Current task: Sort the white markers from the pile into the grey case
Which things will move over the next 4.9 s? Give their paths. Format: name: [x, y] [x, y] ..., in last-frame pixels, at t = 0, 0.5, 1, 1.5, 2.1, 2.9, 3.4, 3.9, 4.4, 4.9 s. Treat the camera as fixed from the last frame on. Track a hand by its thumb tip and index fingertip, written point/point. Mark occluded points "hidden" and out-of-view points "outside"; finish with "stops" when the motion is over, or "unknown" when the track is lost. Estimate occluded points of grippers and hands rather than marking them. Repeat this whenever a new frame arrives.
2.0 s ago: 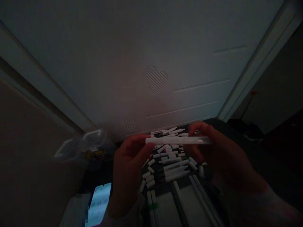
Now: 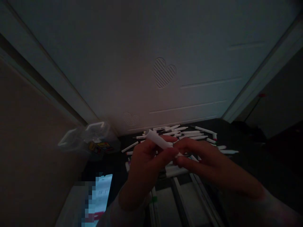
white capped marker: [165, 145] [174, 142] [191, 155] [192, 161] [192, 160] [164, 136] [162, 141] [166, 158] [189, 178] [219, 204]
left hand: [177, 149]/[175, 143] [179, 148]/[175, 154] [186, 158]/[185, 149] [188, 166]/[184, 163] [190, 164]/[185, 164] [160, 130]/[169, 129] [152, 129]/[153, 130] [152, 136]/[148, 133] [168, 146]/[165, 143] [204, 173]/[206, 173]
right hand: [178, 161]/[170, 158] [211, 121]/[187, 123] [225, 117]/[198, 126] [196, 126]/[180, 138] [193, 123]/[180, 138] [167, 157]/[165, 151] [170, 157]/[166, 153] [179, 187]/[166, 160] outside/[192, 185] outside/[224, 219]

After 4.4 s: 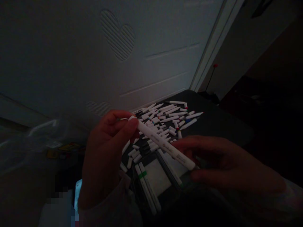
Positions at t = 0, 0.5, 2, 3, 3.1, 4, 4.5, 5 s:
white capped marker: [162, 143] [192, 155] [174, 163] stops
left hand: [137, 120]/[133, 118] [178, 137]/[180, 136] [163, 148]/[160, 150] [164, 148]/[162, 148] [164, 149]/[161, 148] [163, 149]/[161, 150] [159, 147]/[158, 150] [163, 149]/[159, 150]
right hand: [188, 177]/[167, 148] [209, 187]/[196, 164] [186, 184]/[179, 172] [189, 181]/[179, 172] [189, 180]/[179, 172] [187, 181]/[177, 172] [185, 185]/[174, 174] [185, 185]/[174, 175]

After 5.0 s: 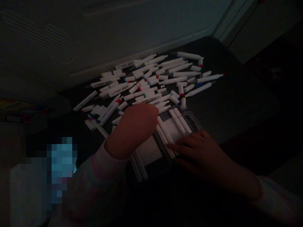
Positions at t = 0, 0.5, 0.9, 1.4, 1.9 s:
left hand: [157, 118]/[152, 119] [157, 121]/[155, 120] [161, 122]/[159, 118] stops
right hand: [178, 157]/[167, 147] [179, 157]/[168, 148] [183, 155]/[171, 145] [182, 156]/[172, 146] [188, 139]/[180, 128]

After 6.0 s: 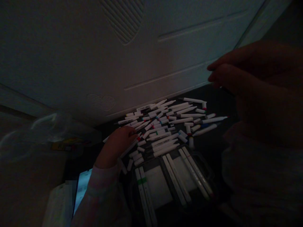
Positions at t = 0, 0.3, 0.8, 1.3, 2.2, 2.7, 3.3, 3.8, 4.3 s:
left hand: [136, 135]/[136, 137] [137, 133]/[135, 134] [138, 132]/[136, 133] [138, 132]/[137, 133] [145, 134]/[143, 138] [130, 128]/[129, 129] [144, 135]/[141, 138] [130, 129]/[128, 132] [121, 128]/[121, 129]
right hand: [215, 78]/[196, 78] [177, 106]/[175, 109] [170, 122]/[167, 123] [168, 126]/[167, 127] [172, 119]/[171, 120] [168, 126]/[168, 127] [167, 126]/[166, 126] [167, 126]/[166, 127] [165, 123]/[165, 123]

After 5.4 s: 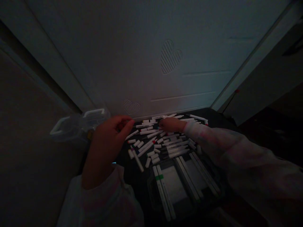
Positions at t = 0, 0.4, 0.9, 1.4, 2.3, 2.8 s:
white uncapped marker with dark band: hidden hidden hidden hidden [211, 106] [212, 115]
left hand: [134, 122]/[133, 122] [138, 122]/[136, 123] [142, 124]/[140, 124] [142, 123]/[140, 123] [150, 121]/[146, 123] [178, 126]/[175, 122]
right hand: [161, 129]/[162, 129] [172, 128]/[169, 130] [179, 135]/[178, 136] [182, 134]/[180, 133] [215, 97]/[197, 105] [211, 118]/[208, 114]

